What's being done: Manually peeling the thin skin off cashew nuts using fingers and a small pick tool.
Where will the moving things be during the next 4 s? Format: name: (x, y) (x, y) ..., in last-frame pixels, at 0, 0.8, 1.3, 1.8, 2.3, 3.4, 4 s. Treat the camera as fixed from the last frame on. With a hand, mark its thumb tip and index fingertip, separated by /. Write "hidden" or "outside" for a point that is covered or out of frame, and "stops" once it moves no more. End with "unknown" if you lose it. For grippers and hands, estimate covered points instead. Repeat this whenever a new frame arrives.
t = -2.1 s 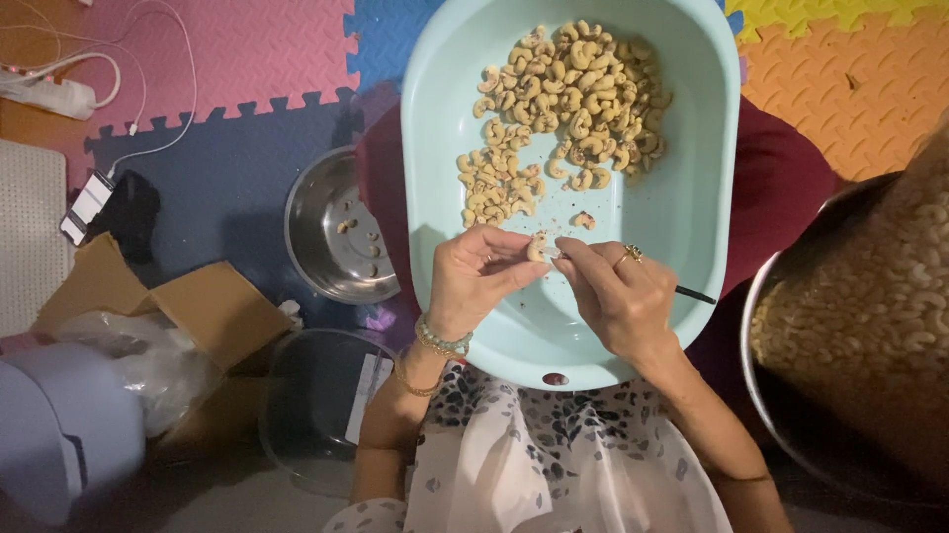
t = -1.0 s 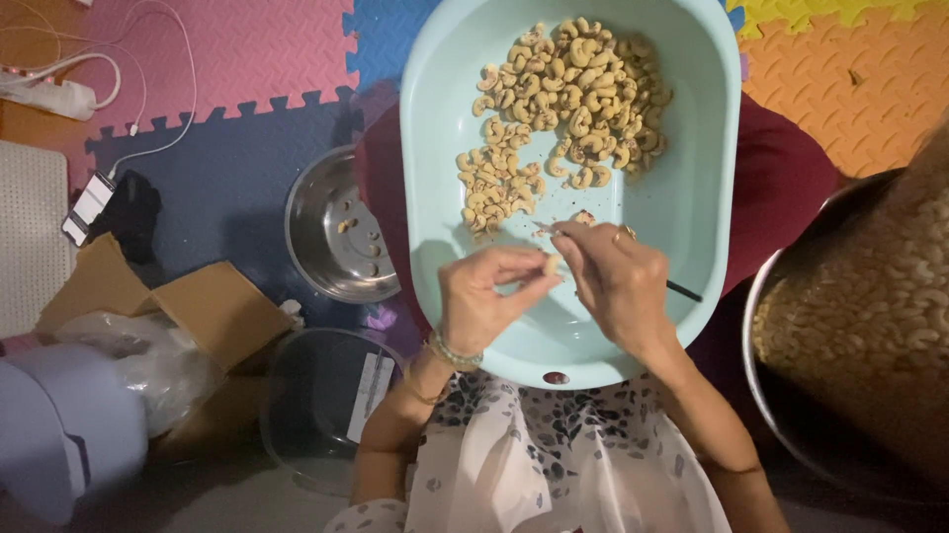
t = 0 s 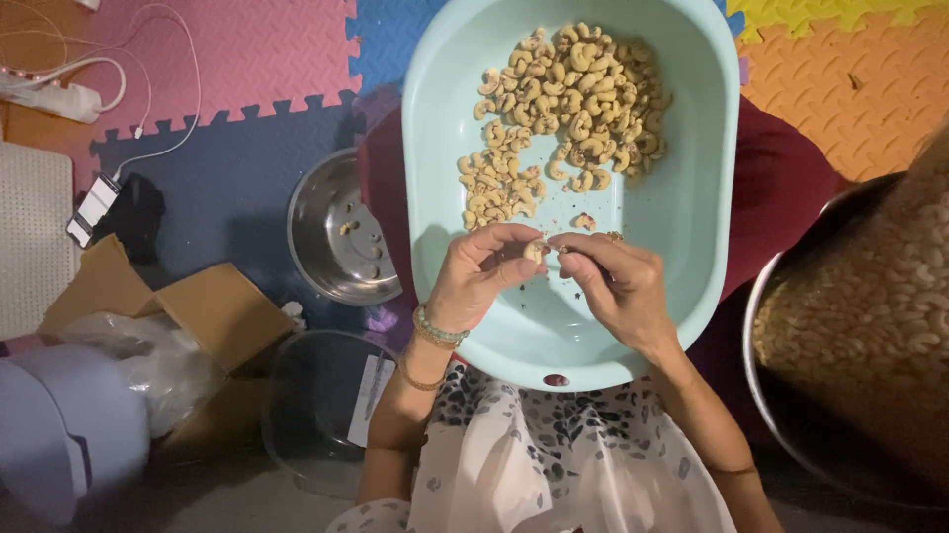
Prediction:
thin black-handled metal pick: (571, 253) (585, 262) (587, 258) (579, 264) (607, 283) (619, 272) (576, 255)
right hand: (565, 255)/(553, 247) (563, 257)/(555, 248) (562, 254)/(556, 246) (564, 268)/(556, 254) (559, 281)/(549, 269) (556, 258)/(554, 250) (552, 256)/(555, 237)

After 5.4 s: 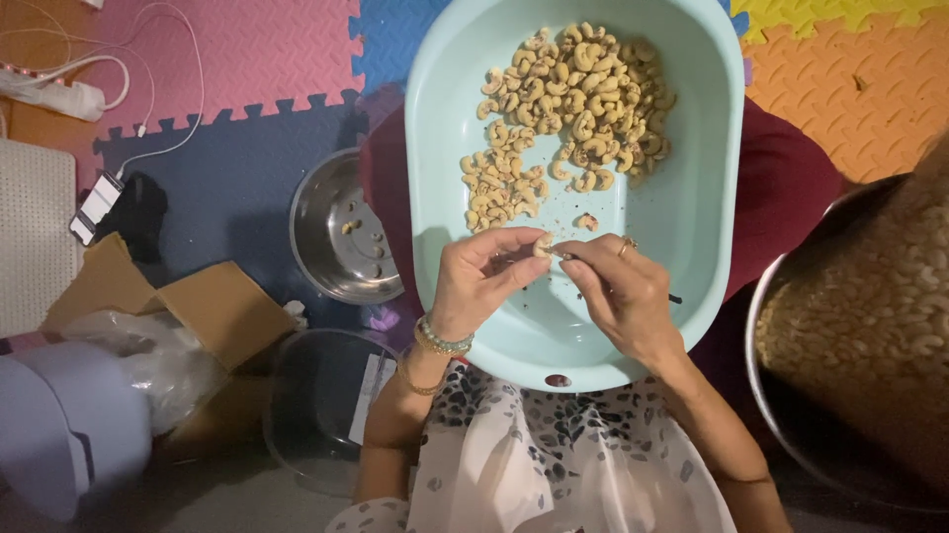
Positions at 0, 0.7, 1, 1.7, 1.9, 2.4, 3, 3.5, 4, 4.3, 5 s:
thin black-handled metal pick: (612, 274) (623, 272) (605, 269) (614, 272) (613, 273) (620, 269) (614, 269) (623, 271) (633, 268) (638, 267) (611, 268)
left hand: (544, 266)/(540, 236) (544, 267)/(538, 240) (539, 266)/(533, 239) (539, 268)/(531, 239) (537, 268)/(533, 241) (535, 265)/(533, 240) (526, 257)/(535, 231) (525, 257)/(532, 236) (524, 254)/(531, 234) (521, 255)/(532, 237) (531, 254)/(536, 237)
right hand: (567, 261)/(560, 252) (564, 250)/(560, 241) (576, 253)/(567, 243) (570, 250)/(563, 244) (565, 252)/(561, 246) (559, 255)/(559, 248) (562, 258)/(560, 245) (563, 252)/(559, 246) (568, 245)/(562, 242) (580, 242)/(564, 240) (569, 250)/(557, 237)

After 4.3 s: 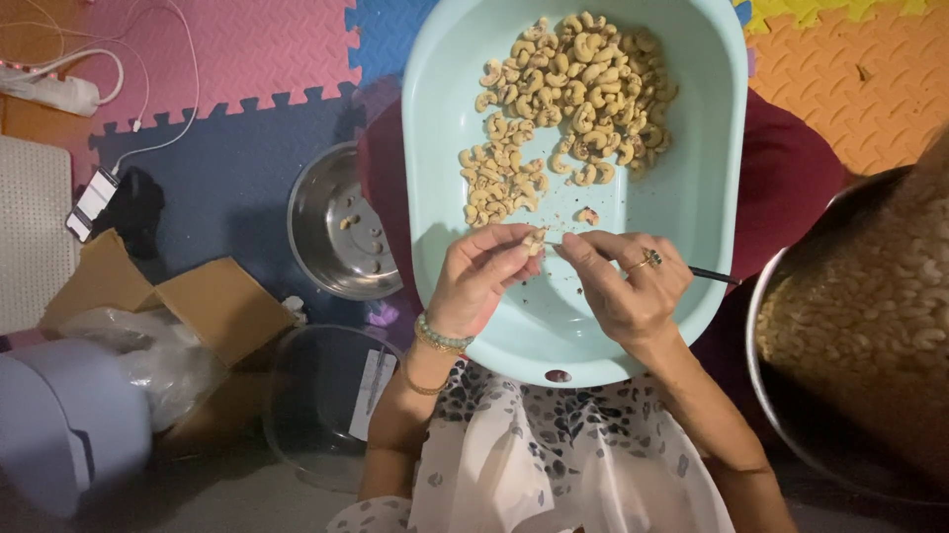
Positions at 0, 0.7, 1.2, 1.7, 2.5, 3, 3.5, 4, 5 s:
thin black-handled metal pick: (641, 262) (612, 264) (618, 267) (627, 268) (612, 269) (613, 267) (621, 269) (624, 257) (625, 261)
left hand: (521, 251)/(533, 232) (531, 249)/(536, 232) (530, 247)/(530, 225) (528, 251)/(527, 233) (522, 250)/(534, 232) (524, 250)/(532, 232) (525, 252)/(531, 234) (521, 261)/(526, 243) (536, 274)/(533, 255)
right hand: (581, 237)/(565, 235) (569, 246)/(557, 232) (564, 249)/(557, 238) (570, 243)/(561, 237) (564, 256)/(557, 242) (562, 255)/(555, 242) (565, 247)/(556, 240) (571, 234)/(569, 225) (569, 239)/(563, 230)

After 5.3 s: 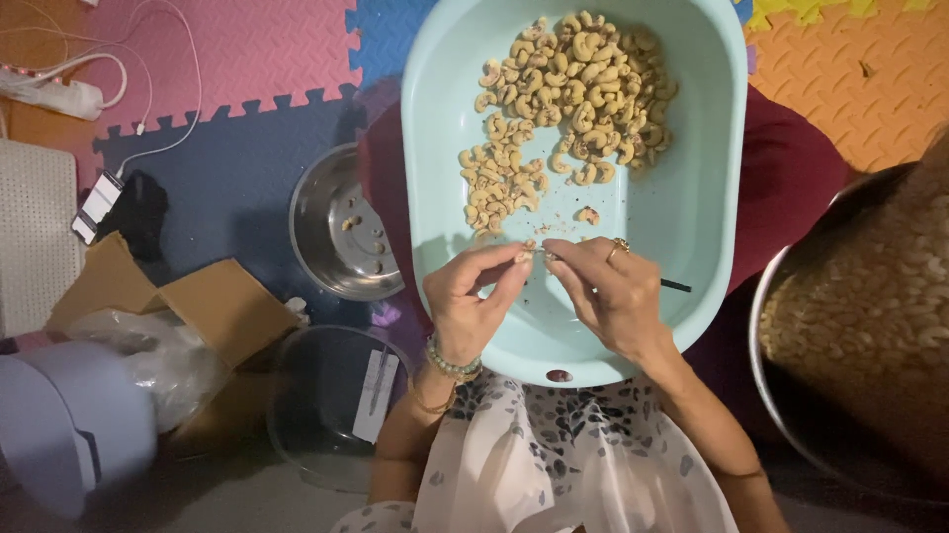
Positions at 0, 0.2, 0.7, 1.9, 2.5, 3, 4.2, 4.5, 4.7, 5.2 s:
thin black-handled metal pick: (612, 271) (612, 270) (622, 258) (637, 226) (637, 221) (634, 219) (623, 220) (623, 258) (622, 259) (626, 266)
cashew nut: hidden hidden hidden hidden hidden hidden (573, 197) (569, 216) (569, 220) (562, 224)
left hand: (527, 263)/(517, 246) (527, 261)/(515, 244) (533, 273)/(524, 256) (361, 249)/(353, 241) (448, 140)/(451, 99) (506, 158)/(508, 144) (563, 212)/(568, 194) (557, 227)/(560, 214) (561, 233)/(564, 220) (551, 231)/(551, 223)
right hand: (555, 259)/(548, 250) (553, 258)/(548, 250) (570, 239)/(563, 232) (638, 233)/(622, 224) (641, 229)/(624, 218) (638, 227)/(621, 218) (621, 226)/(610, 210) (592, 239)/(585, 220) (588, 242)/(581, 223) (581, 242)/(575, 225)

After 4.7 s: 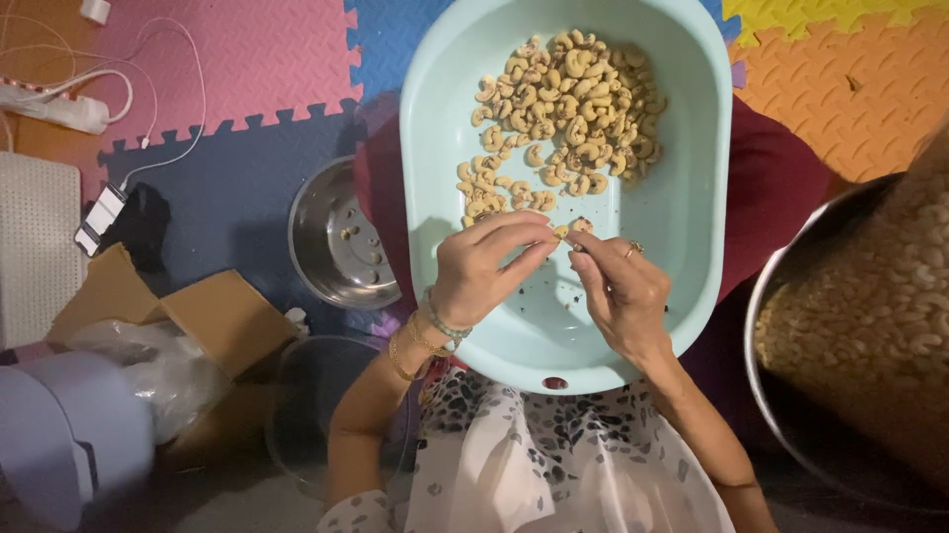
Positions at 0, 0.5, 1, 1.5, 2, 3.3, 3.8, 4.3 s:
thin black-handled metal pick: (611, 269) (615, 276) (591, 252) (593, 258) (604, 274) (588, 252) stops
cashew nut: (559, 231) (552, 235) (548, 248) (553, 255) (539, 238) (548, 255) stops
left hand: (551, 244)/(554, 232) (542, 242)/(542, 234) (537, 262)/(541, 247) (546, 267)/(543, 245) (528, 246)/(530, 241) (532, 261)/(543, 242) (533, 260)/(546, 232) (526, 253)/(536, 243)
right hand: (578, 252)/(571, 234) (572, 253)/(565, 236) (560, 255)/(562, 233) (563, 262)/(563, 243) (565, 256)/(554, 243) (560, 256)/(555, 237) (567, 257)/(562, 240) (557, 261)/(554, 242)

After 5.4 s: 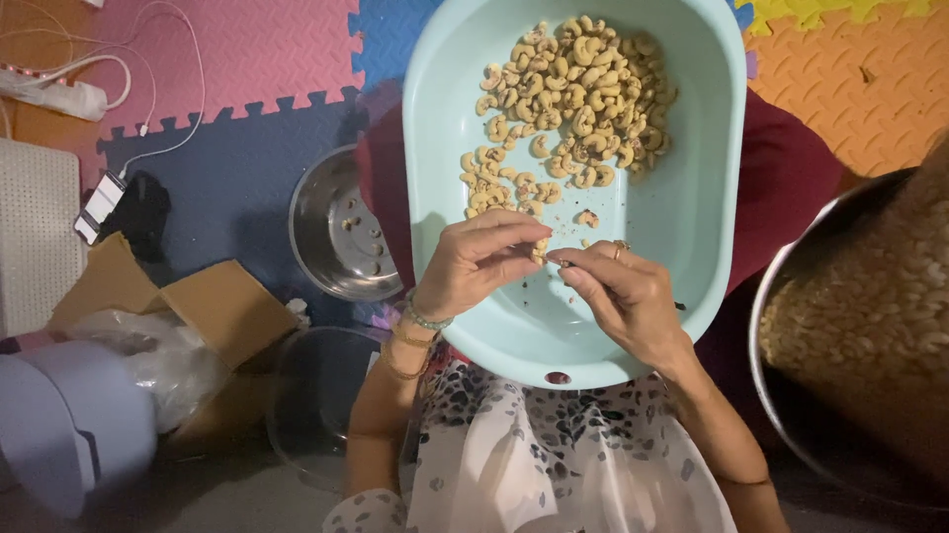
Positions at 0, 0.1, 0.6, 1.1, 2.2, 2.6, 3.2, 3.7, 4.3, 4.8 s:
thin black-handled metal pick: (612, 281) (612, 281) (616, 277) (621, 269) (618, 266) (620, 271) (619, 267) (613, 264) (595, 246) (617, 268)
cashew nut: (540, 250) (540, 250) (538, 249) (536, 244) (537, 242) (538, 242) (541, 237) (558, 246) (553, 240) (541, 231)
left hand: (535, 264)/(546, 232) (536, 265)/(547, 233) (533, 265)/(544, 236) (529, 260)/(540, 227) (534, 261)/(538, 226) (535, 262)/(542, 227) (531, 255)/(542, 221) (547, 263)/(559, 241) (551, 252)/(553, 231) (537, 239)/(540, 223)
right hand: (571, 274)/(557, 259) (569, 274)/(557, 261) (565, 272)/(552, 259) (564, 258)/(555, 245) (570, 256)/(563, 242) (563, 259)/(554, 248) (565, 251)/(555, 240) (569, 245)/(567, 227) (577, 240)/(566, 226) (575, 249)/(564, 234)

